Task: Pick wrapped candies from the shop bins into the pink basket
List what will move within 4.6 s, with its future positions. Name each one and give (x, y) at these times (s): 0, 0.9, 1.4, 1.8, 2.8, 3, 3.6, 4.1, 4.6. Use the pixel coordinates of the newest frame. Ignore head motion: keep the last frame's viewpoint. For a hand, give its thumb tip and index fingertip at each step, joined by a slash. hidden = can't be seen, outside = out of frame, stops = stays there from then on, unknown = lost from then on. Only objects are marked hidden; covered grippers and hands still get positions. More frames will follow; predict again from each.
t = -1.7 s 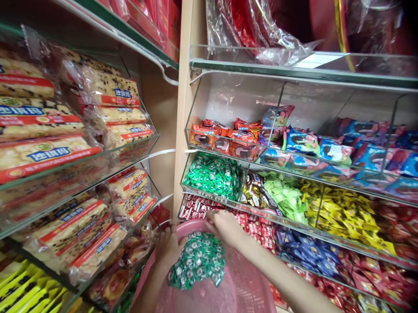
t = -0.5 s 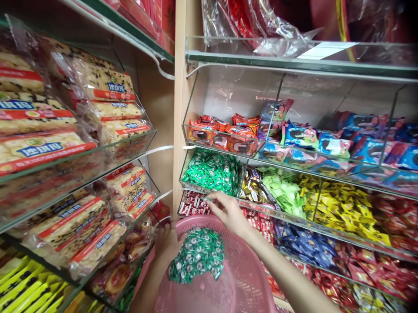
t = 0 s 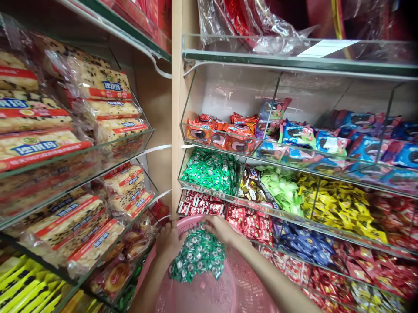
pink plastic basket: (206, 283) (204, 282) (206, 281) (205, 272) (205, 271) (205, 273) (210, 274) (208, 272) (204, 262)
green wrapped candy: hidden hidden hidden hidden (204, 170) (195, 202) (215, 228) (210, 229) hidden
left hand: (184, 231)/(176, 223) (185, 231)/(178, 221) (188, 230)/(180, 220) (187, 228)/(179, 216) (183, 229)/(176, 220) (181, 231)/(176, 220) (191, 229)/(185, 218) (190, 229)/(184, 217) (187, 229)/(180, 217)
right hand: (204, 226)/(201, 226) (204, 225)/(202, 225) (205, 232)/(203, 231) (201, 221)/(199, 217) (204, 174)/(203, 170) (197, 205)/(194, 200) (219, 232)/(217, 229) (214, 231)/(213, 232) (200, 178)/(199, 175)

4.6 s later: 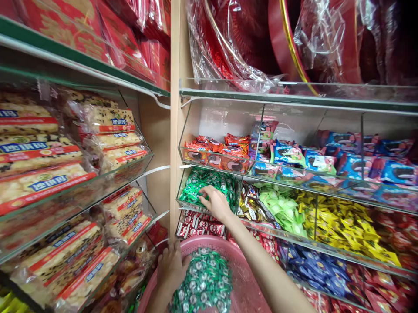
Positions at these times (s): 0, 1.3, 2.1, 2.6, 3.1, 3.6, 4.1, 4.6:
pink plastic basket: (206, 296) (208, 310) outside (209, 308) (205, 303) (206, 300) (206, 305) outside
green wrapped candy: (199, 195) (197, 248) (199, 256) hidden hidden hidden hidden hidden
green wrapped candy: hidden hidden hidden hidden hidden (206, 191) (210, 202) (209, 249)
left hand: (186, 255)/(180, 241) (181, 253)/(177, 245) (185, 254)/(181, 244) (181, 258)/(180, 242) (174, 261)/(172, 246) (177, 258)/(174, 244) (179, 255)/(173, 243) (184, 255)/(178, 243)
right hand: (199, 198)/(198, 195) (199, 244)/(201, 257) (201, 248)/(203, 259) (196, 240)/(199, 257) (205, 195)/(206, 192) (208, 193)/(206, 189) (207, 199)/(205, 204) (210, 242)/(214, 250)

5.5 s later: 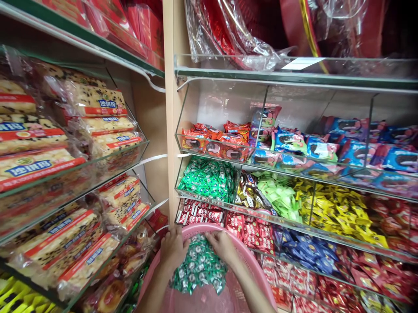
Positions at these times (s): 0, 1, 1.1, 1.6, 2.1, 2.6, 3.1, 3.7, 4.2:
pink plastic basket: (207, 290) (204, 280) (204, 281) (204, 294) stops
green wrapped candy: hidden (197, 186) (194, 186) (209, 196) (202, 245) (198, 246) (201, 243) hidden hidden
left hand: (186, 238)/(181, 227) (180, 239)/(174, 227) (180, 239)/(174, 227) (179, 232)/(177, 229) (180, 235)/(185, 224) (181, 235)/(184, 226) (182, 236)/(184, 226) (185, 234)/(182, 227) (184, 232)/(180, 227)
right hand: (206, 231)/(214, 246) (198, 191)/(196, 185) (197, 190)/(195, 187) (209, 198)/(206, 199) (204, 246)/(202, 249) (201, 248)/(200, 253) (204, 247)/(203, 251) (198, 253)/(198, 250) (198, 249)/(200, 247)

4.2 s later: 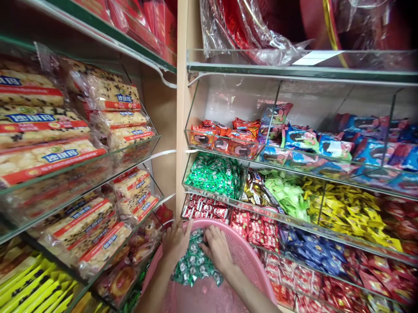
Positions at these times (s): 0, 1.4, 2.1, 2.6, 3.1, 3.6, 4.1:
green wrapped candy: hidden (213, 179) (203, 270) (201, 275) hidden hidden hidden
right hand: (203, 242)/(205, 241) (213, 178)/(212, 183) (208, 272)/(210, 273) (209, 289)/(210, 293) (207, 285)/(208, 293) (217, 183)/(219, 184) (221, 183)/(220, 183)

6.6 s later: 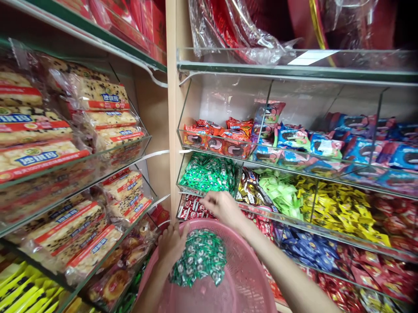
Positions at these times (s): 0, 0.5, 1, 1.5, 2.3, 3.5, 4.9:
green wrapped candy: hidden (211, 180) (209, 183) (192, 256) (193, 267) hidden hidden
green wrapped candy: hidden hidden hidden hidden hidden (210, 183) (201, 232)
right hand: (201, 199)/(204, 206) (219, 186)/(212, 187) (211, 185)/(208, 188) (198, 262)/(198, 266) (199, 275)/(197, 274) (212, 186)/(209, 184) (205, 229)/(205, 235)

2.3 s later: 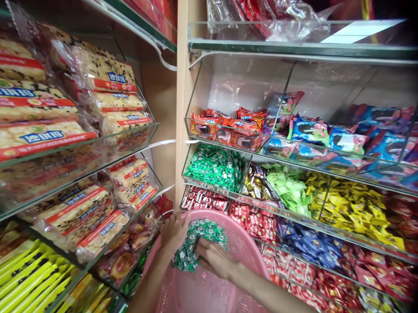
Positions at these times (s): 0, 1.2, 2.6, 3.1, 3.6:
green wrapped candy: hidden (215, 175) (205, 223) (216, 248) (210, 252)
right hand: (201, 262)/(199, 261) (218, 179)/(214, 176) (209, 220)/(208, 226) (217, 249)/(216, 248) (214, 256)/(212, 254)

